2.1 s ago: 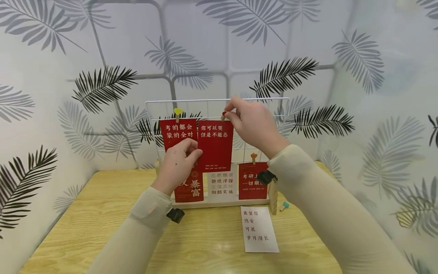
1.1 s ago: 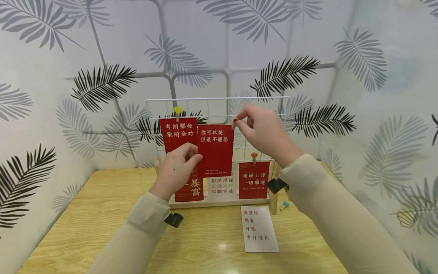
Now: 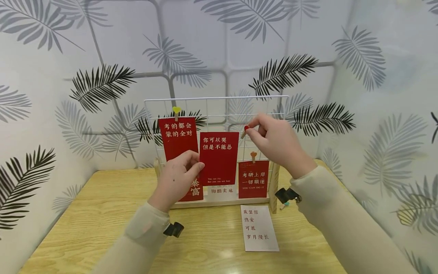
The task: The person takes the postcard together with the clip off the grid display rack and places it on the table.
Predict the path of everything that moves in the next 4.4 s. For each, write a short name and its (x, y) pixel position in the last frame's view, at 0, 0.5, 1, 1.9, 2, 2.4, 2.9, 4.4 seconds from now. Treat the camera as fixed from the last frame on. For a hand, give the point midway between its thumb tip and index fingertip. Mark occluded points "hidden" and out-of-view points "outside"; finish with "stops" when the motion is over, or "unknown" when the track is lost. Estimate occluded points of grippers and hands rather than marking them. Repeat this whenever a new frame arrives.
red postcard reading 你可以哭 但是不能怂: (218, 158) (218, 164) (219, 171) (219, 181) (219, 182) (219, 187) (219, 192) (220, 207)
red heart wooden clip: (245, 131) (252, 136) (259, 144) (267, 157) (268, 158) (270, 163) (275, 167) (280, 179)
left hand: (206, 162) (206, 167) (206, 173) (207, 182) (207, 183) (208, 188) (208, 192) (209, 204)
right hand: (247, 131) (254, 136) (259, 143) (266, 155) (267, 156) (269, 160) (272, 164) (277, 176)

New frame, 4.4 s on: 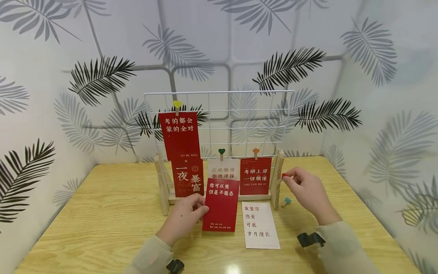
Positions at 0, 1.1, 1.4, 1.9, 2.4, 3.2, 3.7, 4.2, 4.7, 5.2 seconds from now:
red postcard reading 你可以哭 但是不能怂: (221, 205) (221, 215) (221, 217) (221, 220) (222, 222) (222, 225) (222, 227) stops
red heart wooden clip: (283, 177) (285, 185) (286, 186) (288, 190) (292, 194) (293, 199) stops
left hand: (210, 202) (211, 211) (211, 213) (211, 216) (211, 218) (210, 221) (211, 221) (210, 221) (211, 219) (211, 217)
right hand: (280, 174) (281, 181) (283, 183) (285, 186) (289, 191) (290, 196) (287, 194) (287, 194) (287, 190) (286, 184)

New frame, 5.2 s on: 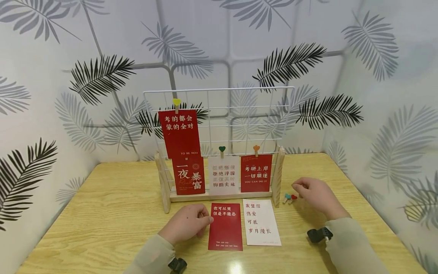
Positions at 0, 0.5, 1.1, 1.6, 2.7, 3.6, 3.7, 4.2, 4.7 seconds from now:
left hand: (212, 215) (213, 212) (214, 207) (212, 202) (205, 189) (197, 179) (196, 178) (192, 173) (189, 169)
right hand: (287, 182) (285, 177) (280, 174) (272, 172) (257, 164) (250, 157) (249, 156) (243, 150) (237, 146)

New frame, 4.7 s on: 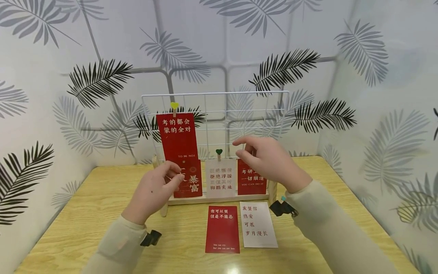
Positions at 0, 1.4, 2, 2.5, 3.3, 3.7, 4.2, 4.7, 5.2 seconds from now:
left hand: (187, 171) (174, 157) (168, 148) (166, 142) (169, 143) (169, 142) (166, 141) stops
right hand: (234, 148) (202, 138) (191, 118) (184, 111) stops

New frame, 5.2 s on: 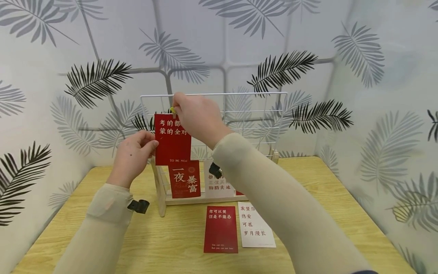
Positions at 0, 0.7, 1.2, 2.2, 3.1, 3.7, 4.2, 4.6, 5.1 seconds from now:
red postcard reading 考的都会 蒙的全对: (173, 139) (171, 140) (170, 142) (169, 149) (171, 162) (173, 175) (173, 179) (173, 184) (174, 191)
yellow heart wooden clip: (173, 111) (177, 107) (181, 110) (202, 132) (224, 145) (232, 154) (242, 159) (252, 160) (267, 166)
left hand: (163, 141) (161, 141) (161, 143) (159, 152) (161, 163) (163, 174) (163, 179) (162, 183) (165, 189)
right hand: (180, 111) (184, 108) (188, 110) (207, 130) (228, 144) (235, 153) (245, 157) (254, 159) (267, 164)

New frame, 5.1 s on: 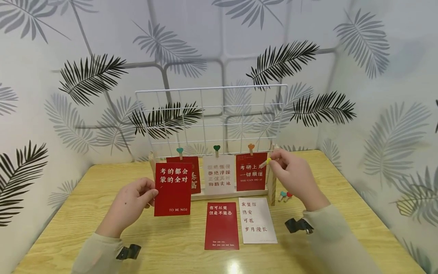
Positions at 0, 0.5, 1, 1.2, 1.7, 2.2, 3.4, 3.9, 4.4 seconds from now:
red postcard reading 考的都会 蒙的全对: (173, 189) (174, 198) (175, 205) (176, 208) (178, 215) (179, 218) (179, 225) stops
yellow heart wooden clip: (267, 162) (280, 166) (288, 169) (288, 171) (292, 174) (291, 178) (295, 191) (294, 194) (294, 195)
left hand: (164, 187) (165, 195) (166, 201) (167, 203) (169, 207) (170, 211) (170, 219) stops
right hand: (267, 160) (279, 163) (285, 166) (285, 168) (288, 170) (287, 175) (291, 188) stops

